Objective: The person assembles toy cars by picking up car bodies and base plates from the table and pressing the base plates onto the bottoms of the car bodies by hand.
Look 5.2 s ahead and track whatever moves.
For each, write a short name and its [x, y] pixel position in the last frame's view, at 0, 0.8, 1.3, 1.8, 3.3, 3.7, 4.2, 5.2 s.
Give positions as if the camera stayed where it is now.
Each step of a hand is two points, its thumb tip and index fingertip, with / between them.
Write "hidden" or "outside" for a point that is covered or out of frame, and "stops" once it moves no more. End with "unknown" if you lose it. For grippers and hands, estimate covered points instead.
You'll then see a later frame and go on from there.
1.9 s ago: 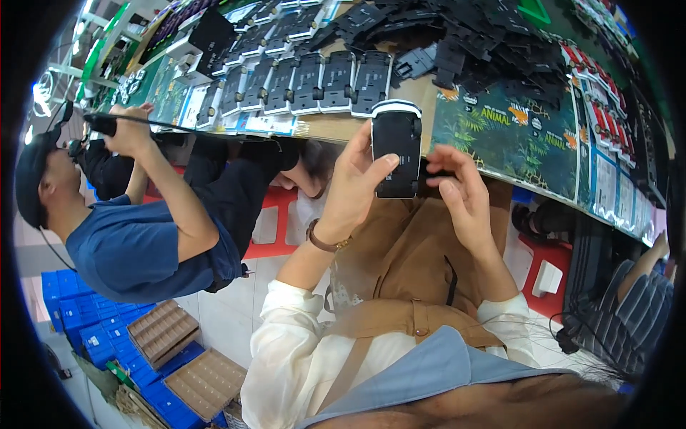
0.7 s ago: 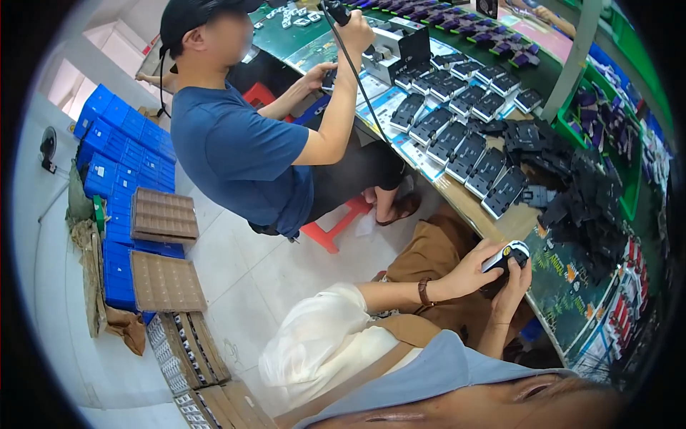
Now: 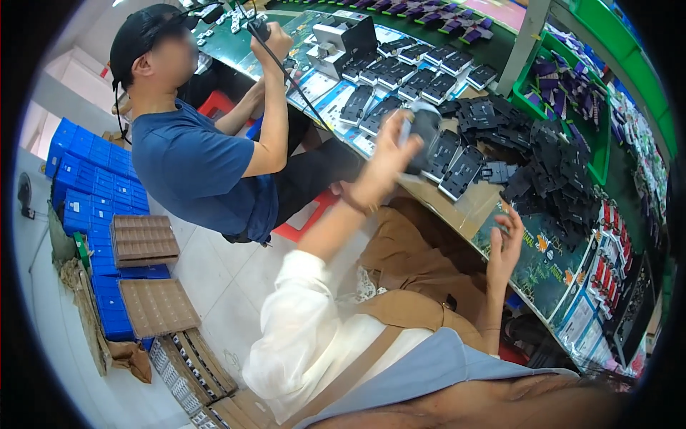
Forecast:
white toy car with black base: [419, 136] [303, 102] hidden hidden hidden hidden hidden hidden
white car body with red interior: [603, 294] [603, 294] [601, 272] [586, 289] [488, 218] [489, 215] [498, 230] [507, 235]
black base plate: hidden hidden hidden hidden [528, 262] [528, 269] [531, 262] [495, 247]
left hand: [419, 142]/[408, 113] [312, 90]/[310, 94] [397, 70]/[396, 55] [526, 251]/[533, 262] [458, 201]/[478, 207] [457, 196]/[479, 200] [465, 213]/[488, 219] [476, 231]/[496, 239]
right hand: [494, 229]/[510, 210] [575, 306]/[583, 307] [585, 277]/[594, 292] [559, 310]/[569, 318] [531, 291]/[535, 280] [525, 272]/[536, 266] [538, 274]/[543, 269] [483, 259]/[504, 246]

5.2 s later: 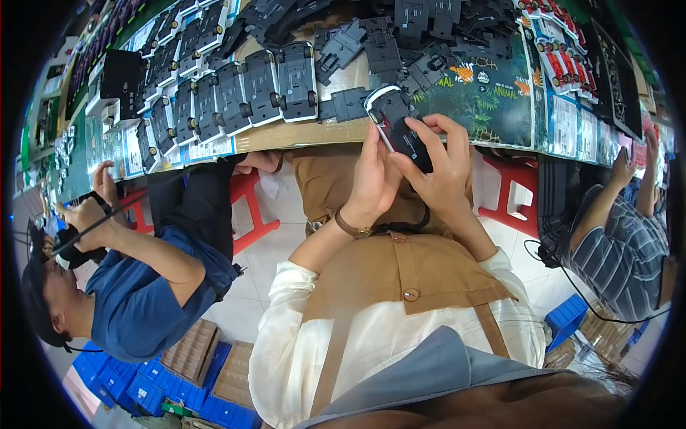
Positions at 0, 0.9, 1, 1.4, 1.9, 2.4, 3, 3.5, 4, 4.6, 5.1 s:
white car body with red interior: [397, 129] [387, 120] [386, 119] [387, 127] [387, 125] [180, 102] [128, 147] hidden hidden hidden hidden
black base plate: [404, 129] [390, 120] [389, 119] [389, 126] [388, 126] [181, 102] [128, 147] hidden hidden hidden hidden
white car body with red interior: [553, 66] [553, 66] [553, 66] [553, 66] [553, 66] [553, 66] [553, 66] [519, 70] [498, 110] [421, 120] [503, 52]
left hand: [369, 125]/[401, 113] [388, 120]/[377, 92] [389, 121]/[377, 94] [388, 128]/[379, 103] [390, 130]/[376, 106] [180, 93]/[160, 89] [142, 125]/[141, 125] [130, 112]/[120, 117] [393, 109]/[415, 92] [402, 111]/[427, 91] [541, 56]/[550, 53]
right hand: [401, 152]/[414, 121] [406, 146]/[411, 113] [407, 145]/[412, 113] [413, 141]/[411, 120] [395, 143]/[404, 119] [445, 132]/[444, 106] [483, 119]/[483, 103] [521, 88]/[554, 90] [505, 149]/[541, 137] [436, 174]/[486, 128] [543, 186]/[558, 165]

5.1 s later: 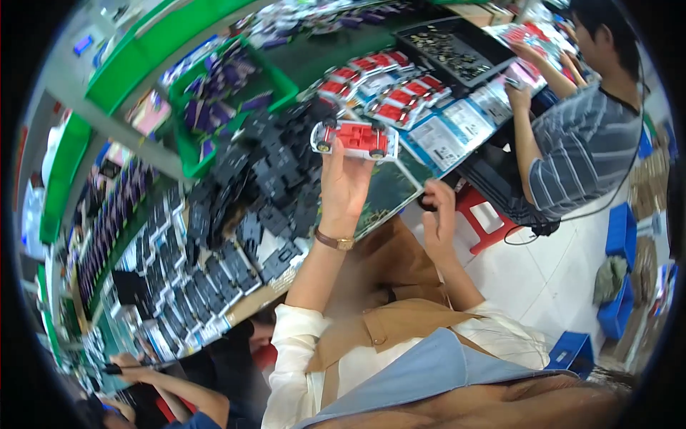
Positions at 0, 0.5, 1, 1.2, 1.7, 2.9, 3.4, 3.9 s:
white car body with red interior: [355, 139] [419, 143] [296, 255] [269, 285] [260, 293] [305, 258] [310, 256] [309, 250]
black base plate: hidden hidden hidden hidden hidden [377, 180] [390, 176] [390, 175]
black base plate: hidden hidden hidden [283, 164] [289, 149] [331, 173] stops
left hand: [333, 142]/[344, 128] [388, 144]/[396, 133] [286, 250]/[309, 225] [263, 286]/[276, 261] [263, 283]/[280, 259] [289, 264]/[314, 245] [290, 263]/[314, 245] [298, 256]/[321, 236]
right hand: [426, 211]/[428, 184] [468, 159]/[439, 140] [393, 191]/[387, 181] [323, 198]/[318, 187] [291, 163]/[291, 136] [383, 190]/[377, 169] [405, 172]/[400, 169] [387, 184]/[394, 169]

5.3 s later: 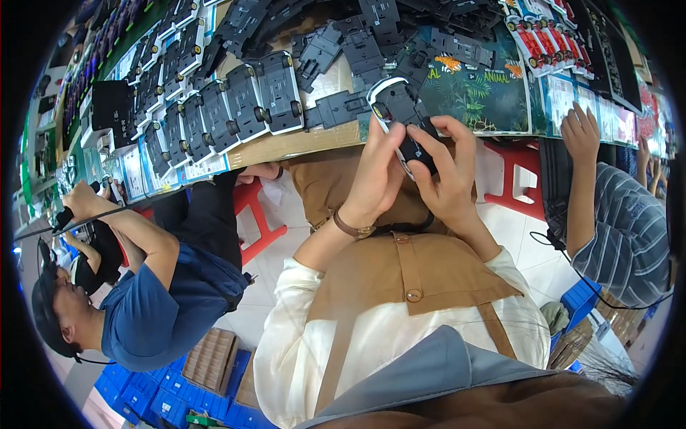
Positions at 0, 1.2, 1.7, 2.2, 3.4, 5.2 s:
white car body with red interior: [401, 125] [398, 118] [386, 117] [380, 120] [409, 117] [143, 164]
black base plate: [408, 125] [400, 118] [388, 117] [381, 121] [409, 117] [143, 164]
left hand: [387, 121]/[406, 102] [407, 124]/[398, 96] [391, 118]/[379, 87] [383, 121]/[366, 89] [414, 117]/[401, 81] [140, 156]/[142, 164]
right hand: [412, 160]/[419, 130] [412, 162]/[423, 128] [408, 166]/[436, 123] [432, 146]/[455, 106] [599, 180]/[599, 165] [526, 59]/[534, 52]

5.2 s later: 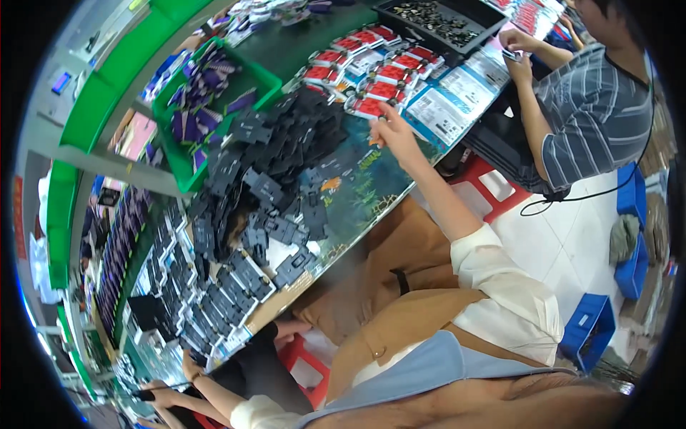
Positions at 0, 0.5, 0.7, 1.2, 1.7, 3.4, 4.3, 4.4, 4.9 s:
white car body with red interior: [370, 108] [369, 111] [367, 113] [385, 129] [334, 240] [293, 304] [311, 264] [312, 262] [306, 265]
black base plate: [295, 266] [295, 266] [295, 266] [295, 266] [295, 266] [353, 192] [346, 203] [339, 229] [317, 258]
left hand: [189, 350]/[193, 355] [154, 331]/[151, 332] [155, 313]/[152, 306] [290, 246]/[284, 232] [306, 251]/[323, 220] [274, 315]/[277, 291] [290, 274]/[302, 250] stops
right hand: [373, 123]/[380, 105] [382, 135]/[400, 116] [379, 133]/[397, 115] [393, 148]/[414, 134] [364, 265]/[385, 240] [375, 199]/[372, 188] [351, 222]/[346, 199] [346, 249]/[337, 224] [331, 273]/[316, 257]

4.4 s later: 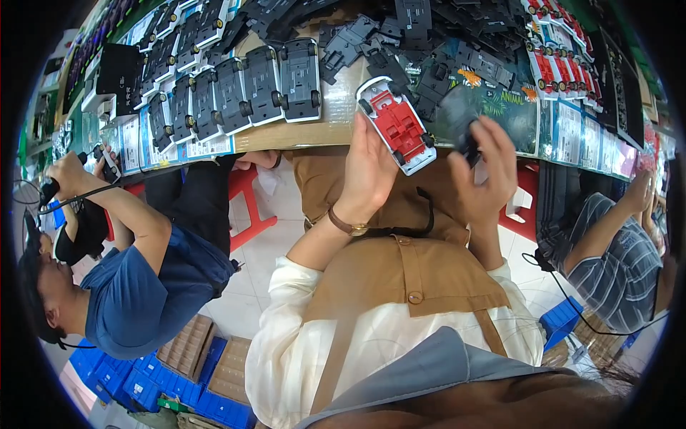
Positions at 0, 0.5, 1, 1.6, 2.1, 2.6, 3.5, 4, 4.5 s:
white car body with red interior: [397, 125] [402, 126] [402, 123] [403, 125] [345, 107] [142, 128] hidden hidden hidden
black base plate: [463, 127] [408, 127] [407, 125] [406, 126] [346, 108] [143, 127] hidden hidden hidden
white car body with red interior: [541, 71] [541, 71] [541, 71] [541, 71] [541, 71] [541, 71] [549, 82] [466, 128] [396, 137]
left hand: [354, 114]/[392, 101] [361, 120]/[406, 106] [401, 126]/[403, 102] [401, 126]/[401, 104] [342, 106]/[329, 76] [140, 136]/[132, 114] [169, 42]/[164, 30] [402, 106]/[445, 96] [341, 120]/[383, 103]
right hand: [451, 150]/[474, 124] [410, 156]/[424, 131] [406, 151]/[423, 126] [411, 149]/[425, 128] [436, 144]/[439, 124] [501, 145]/[504, 134] [531, 96]/[557, 102] [448, 171]/[486, 154] [489, 88]/[503, 66]

